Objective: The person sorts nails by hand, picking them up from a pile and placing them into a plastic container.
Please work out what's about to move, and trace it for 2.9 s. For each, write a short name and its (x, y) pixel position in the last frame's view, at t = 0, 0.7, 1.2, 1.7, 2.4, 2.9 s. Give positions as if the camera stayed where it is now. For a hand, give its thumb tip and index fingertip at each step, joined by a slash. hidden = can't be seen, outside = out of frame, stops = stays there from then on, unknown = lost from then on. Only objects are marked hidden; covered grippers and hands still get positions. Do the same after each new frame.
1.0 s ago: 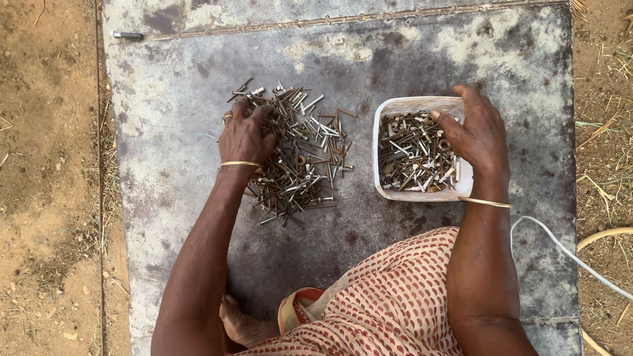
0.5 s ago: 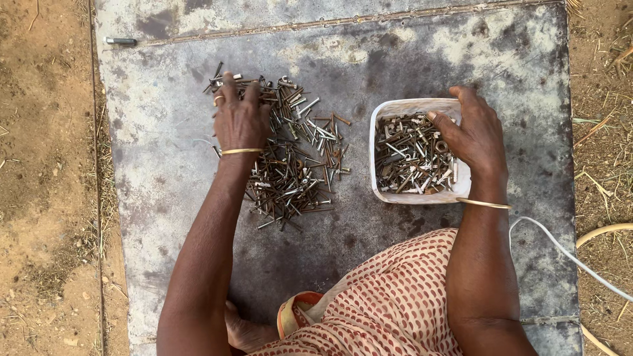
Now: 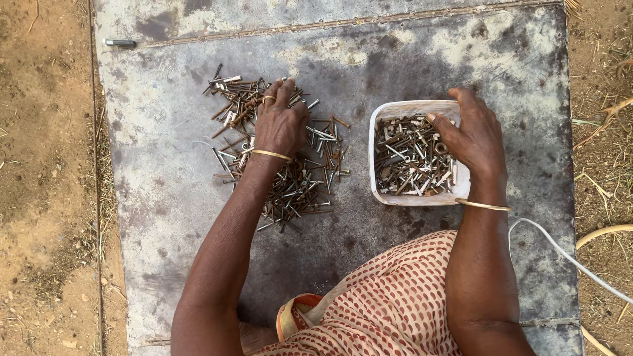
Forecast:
left hand: (303, 120)/(302, 118) (308, 115)/(308, 111) (312, 126)/(317, 121) (313, 163)/(304, 113) (308, 134)/(308, 125) (310, 136)/(306, 138)

